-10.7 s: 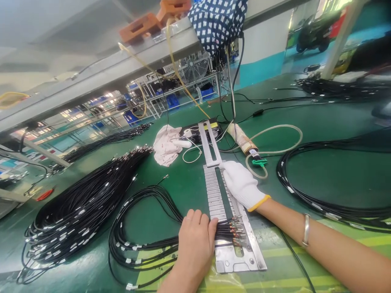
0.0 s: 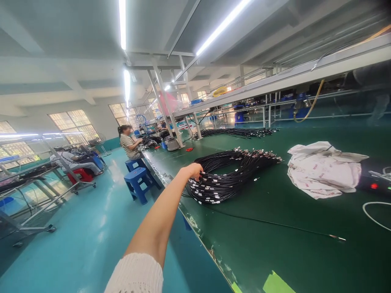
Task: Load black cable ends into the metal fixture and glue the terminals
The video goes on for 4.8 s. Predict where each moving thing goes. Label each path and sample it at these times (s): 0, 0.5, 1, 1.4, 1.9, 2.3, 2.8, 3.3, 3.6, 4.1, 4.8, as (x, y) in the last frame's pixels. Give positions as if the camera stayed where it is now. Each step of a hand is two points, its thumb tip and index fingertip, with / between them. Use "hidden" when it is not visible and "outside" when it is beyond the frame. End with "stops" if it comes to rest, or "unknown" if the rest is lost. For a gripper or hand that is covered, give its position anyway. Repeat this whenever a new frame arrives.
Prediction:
small bunch of black cables: (205, 173) (206, 166) (206, 162) (213, 164) (224, 168) (227, 164) (222, 164) (209, 166) (205, 167) (210, 160) (212, 163)
left hand: (202, 179)/(201, 176) (202, 169)/(201, 166) (201, 166)/(200, 168) (201, 165)/(202, 166) (201, 178)/(207, 175) (208, 156)/(211, 152) (218, 148)/(220, 148) (187, 146)/(198, 145) (204, 146)/(206, 142) (204, 142)/(210, 143) (200, 132)/(206, 131)

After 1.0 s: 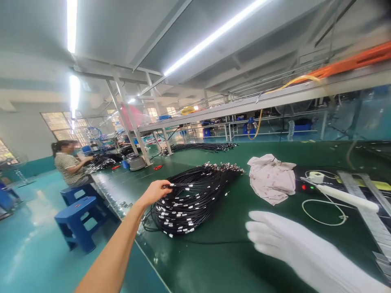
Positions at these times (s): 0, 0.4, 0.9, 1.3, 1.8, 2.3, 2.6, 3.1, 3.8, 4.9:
small bunch of black cables: (177, 186) (186, 187) (198, 190) (200, 185) (195, 188) (181, 192) (177, 194) (181, 186) (184, 190) (193, 183)
left hand: (172, 191)/(171, 193) (172, 190)/(173, 190) (172, 205)/(179, 200) (179, 180)/(183, 174) (189, 173)/(192, 171) (152, 174)/(167, 169) (173, 173)/(176, 166) (174, 168)/(180, 167) (168, 156)/(175, 153) (189, 148)/(198, 148)
right hand: (254, 206)/(244, 207) (211, 177)/(205, 185) (199, 167)/(200, 166) (196, 202)/(194, 199) (198, 207)/(194, 200) (198, 213)/(193, 204) (197, 216)/(192, 206) (195, 214)/(192, 199) (190, 213)/(188, 209) (192, 219)/(191, 215)

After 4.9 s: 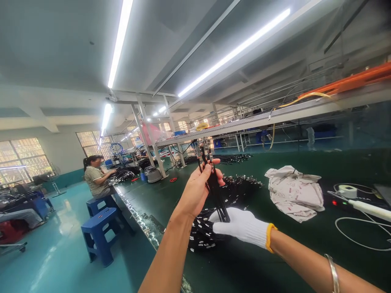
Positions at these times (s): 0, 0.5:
small bunch of black cables: (216, 194) (218, 182)
left hand: (213, 162)/(219, 161) (222, 167)/(225, 167)
right hand: (216, 230)/(214, 226) (222, 195)/(236, 202)

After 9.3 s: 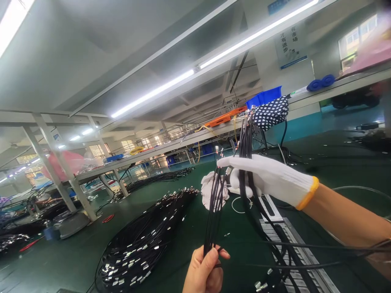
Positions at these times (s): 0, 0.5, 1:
thick bundle of black cables with metal terminals: (246, 171) (252, 170) (251, 185)
right hand: (225, 163)/(218, 171) (225, 166)/(227, 176) (227, 180)/(219, 183)

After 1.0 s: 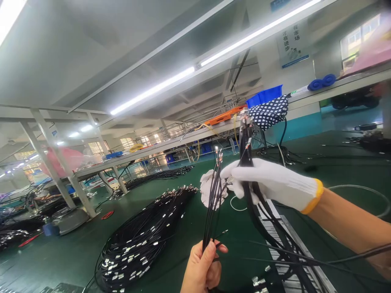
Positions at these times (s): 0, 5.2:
thick bundle of black cables with metal terminals: (250, 183) (189, 237)
small bunch of black cables: (210, 228) (226, 234)
left hand: (210, 242)/(224, 252) (267, 282)/(274, 273)

